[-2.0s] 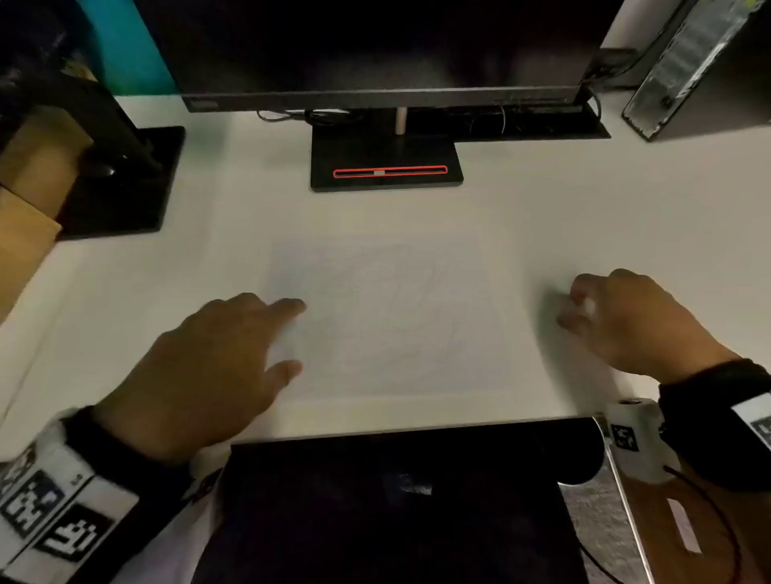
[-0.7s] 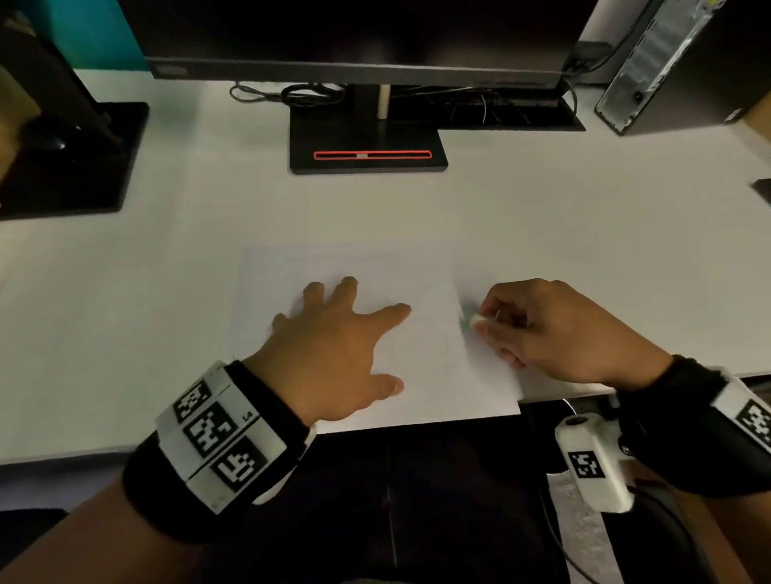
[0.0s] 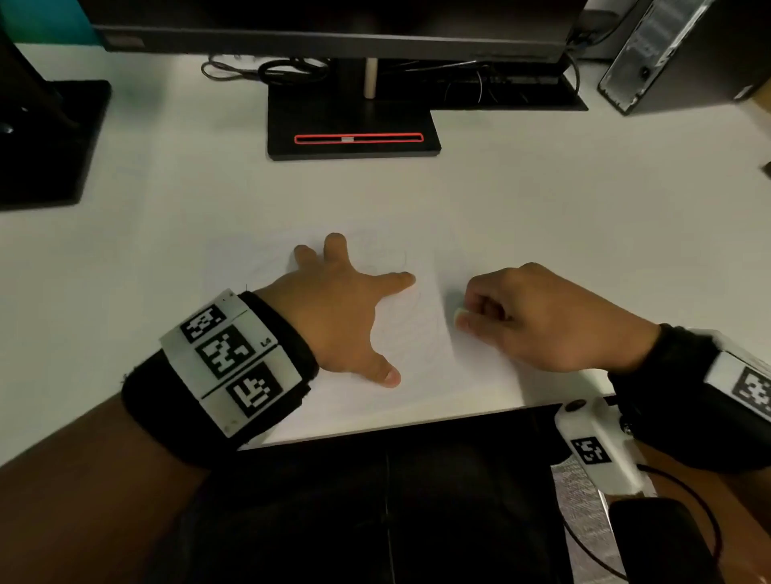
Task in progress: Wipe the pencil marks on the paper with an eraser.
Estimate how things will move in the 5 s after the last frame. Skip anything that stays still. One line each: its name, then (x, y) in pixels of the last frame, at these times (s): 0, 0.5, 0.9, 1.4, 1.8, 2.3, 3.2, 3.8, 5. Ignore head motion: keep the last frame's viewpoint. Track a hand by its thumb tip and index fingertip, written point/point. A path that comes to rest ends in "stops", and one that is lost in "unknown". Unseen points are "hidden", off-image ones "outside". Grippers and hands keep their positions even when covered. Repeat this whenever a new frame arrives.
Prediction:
small white eraser: (461, 315) (470, 302) (452, 335) (456, 320) (452, 323) (441, 330) (442, 309) (442, 293) hidden
right hand: (459, 316)/(484, 330) (464, 305)/(497, 324) (450, 331)/(496, 346) (450, 322)/(493, 340) (449, 320)/(491, 338) (438, 330)/(480, 345) (439, 310)/(482, 325) (438, 296)/(480, 311) (440, 277)/(482, 292)

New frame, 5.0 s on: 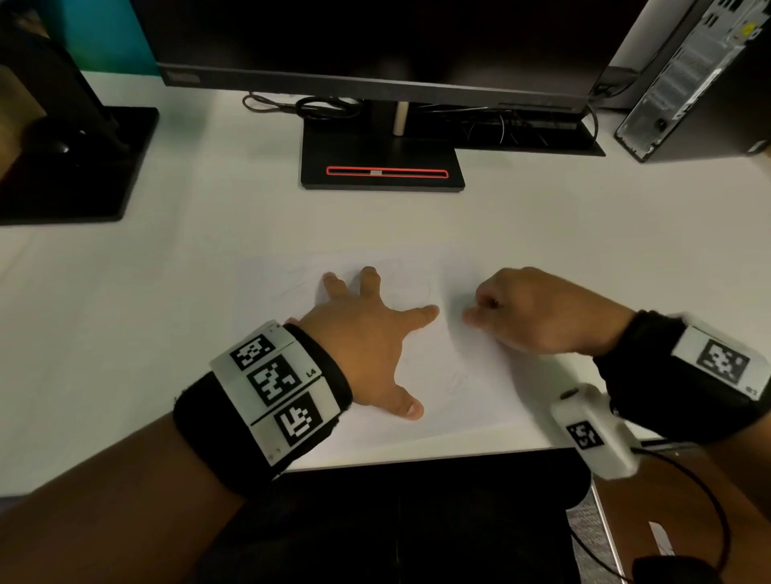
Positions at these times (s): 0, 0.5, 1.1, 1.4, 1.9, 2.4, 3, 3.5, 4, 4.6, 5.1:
small white eraser: hidden hidden hidden hidden (464, 358) (462, 387) (462, 391) (453, 396) (454, 369) (456, 359) (453, 338)
left hand: (420, 412)/(433, 304) (420, 413)/(433, 305) (419, 411)/(434, 304) (420, 411)/(433, 304) (420, 410)/(433, 303) (422, 411)/(432, 303) (414, 427)/(432, 304) stops
right hand: (463, 311)/(505, 328) (457, 314)/(499, 328) (447, 314)/(490, 327) (457, 322)/(499, 336) (458, 357)/(505, 370) (455, 384)/(506, 397) (456, 388)/(503, 399) (445, 394)/(492, 405) (444, 373)/(489, 388) (446, 362)/(491, 376) (447, 341)/(492, 356)

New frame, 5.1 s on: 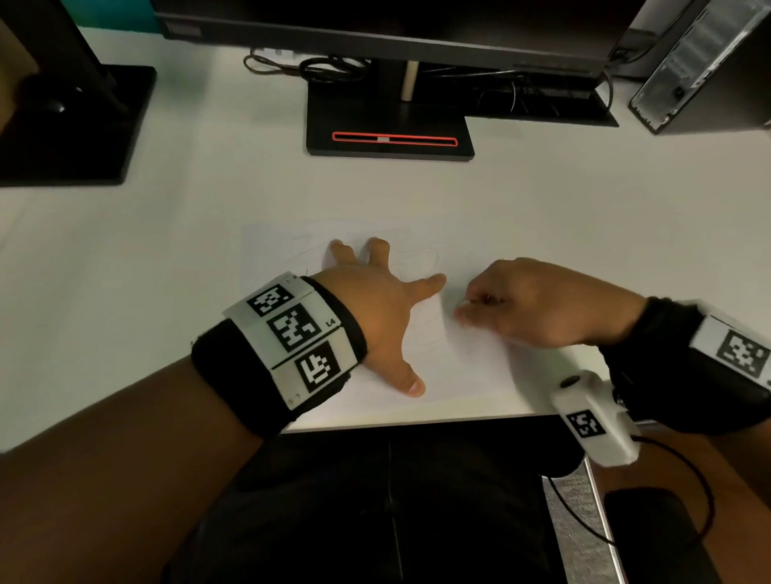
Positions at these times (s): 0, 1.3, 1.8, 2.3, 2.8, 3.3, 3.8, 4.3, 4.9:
small white eraser: (461, 306) hidden hidden hidden hidden hidden (468, 318) (541, 277) (440, 302)
left hand: (421, 389)/(439, 271) (417, 390)/(423, 260) (415, 391)/(416, 261) (416, 391)/(413, 261) (416, 391)/(413, 262) (416, 390)/(413, 262) (392, 403)/(412, 262) (371, 405)/(411, 265) (373, 407)/(391, 251)
right hand: (455, 309)/(500, 324) (436, 305)/(481, 312) (441, 286)/(487, 291) (442, 269)/(488, 274) (434, 267)/(476, 275) (428, 276)/(472, 282) (463, 315)/(467, 336) (534, 277)/(530, 292) (442, 298)/(410, 317)

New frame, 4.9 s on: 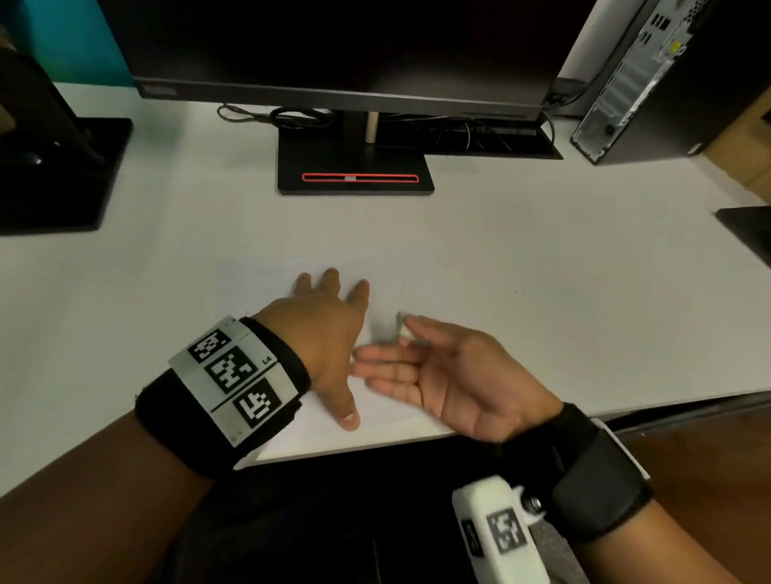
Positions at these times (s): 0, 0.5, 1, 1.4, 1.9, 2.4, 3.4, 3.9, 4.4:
small white eraser: (406, 326) (394, 293) (409, 315) (421, 331) (435, 351) (425, 354) hidden hidden hidden
left hand: (347, 431)/(360, 281) (350, 427)/(344, 281) (367, 432)/(397, 309) (378, 426)/(399, 309) (377, 425)/(398, 309) (377, 424)/(398, 309) (369, 430)/(385, 298) (369, 431)/(367, 296) (367, 431)/(369, 298)
right hand: (407, 323)/(379, 342) (392, 285)/(385, 305) (433, 287)/(448, 309) (419, 383)/(456, 398) (428, 356)/(465, 373) (418, 358)/(459, 374) (402, 337)/(440, 352) (416, 277)/(450, 287) (408, 289)/(440, 297)

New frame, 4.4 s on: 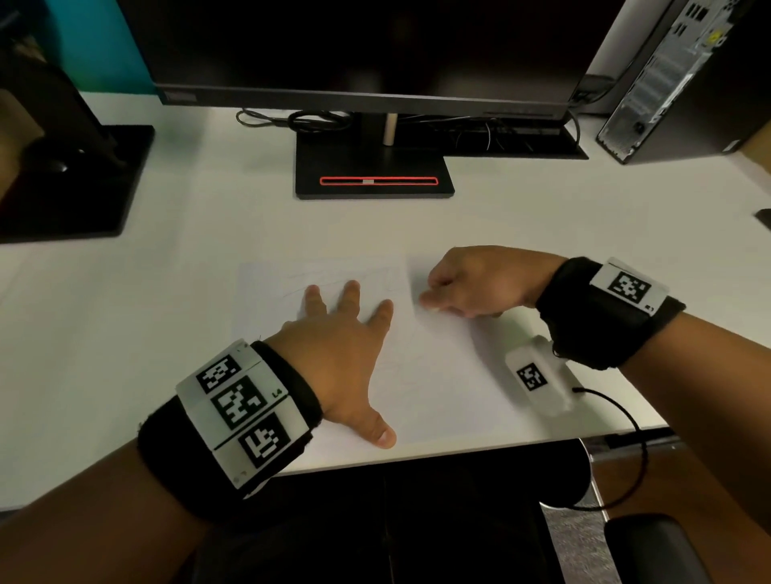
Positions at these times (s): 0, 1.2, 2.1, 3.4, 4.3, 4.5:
right hand: (427, 295)/(462, 304) (407, 283)/(443, 292) (417, 304)/(453, 310) (419, 314)/(462, 319) (438, 323)/(481, 327) (477, 278)/(502, 302)

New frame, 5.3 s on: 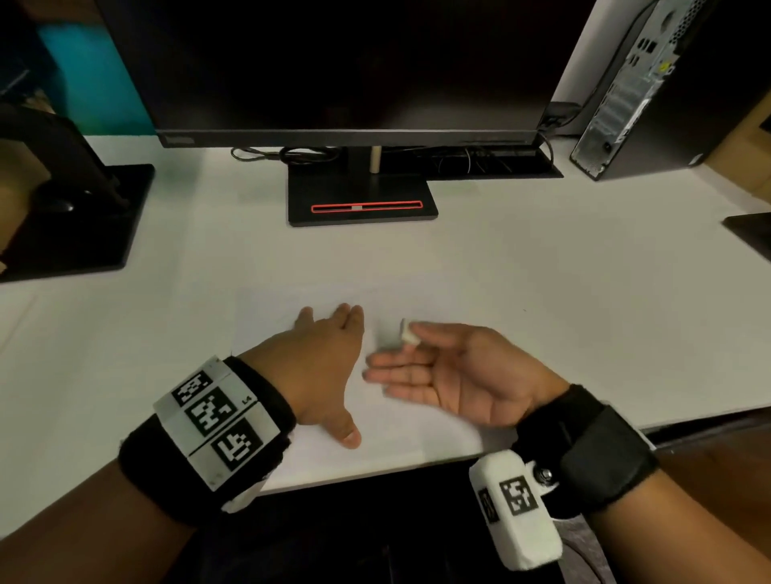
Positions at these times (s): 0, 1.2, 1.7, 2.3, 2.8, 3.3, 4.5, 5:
left hand: (355, 445)/(356, 307) (369, 408)/(368, 301) stops
right hand: (412, 323)/(392, 352) (428, 299)/(448, 302) (421, 309)/(442, 311) (407, 292)/(436, 294) (406, 307)/(437, 303) (407, 323)/(438, 318) (397, 322)/(429, 320) (393, 300)/(421, 301)

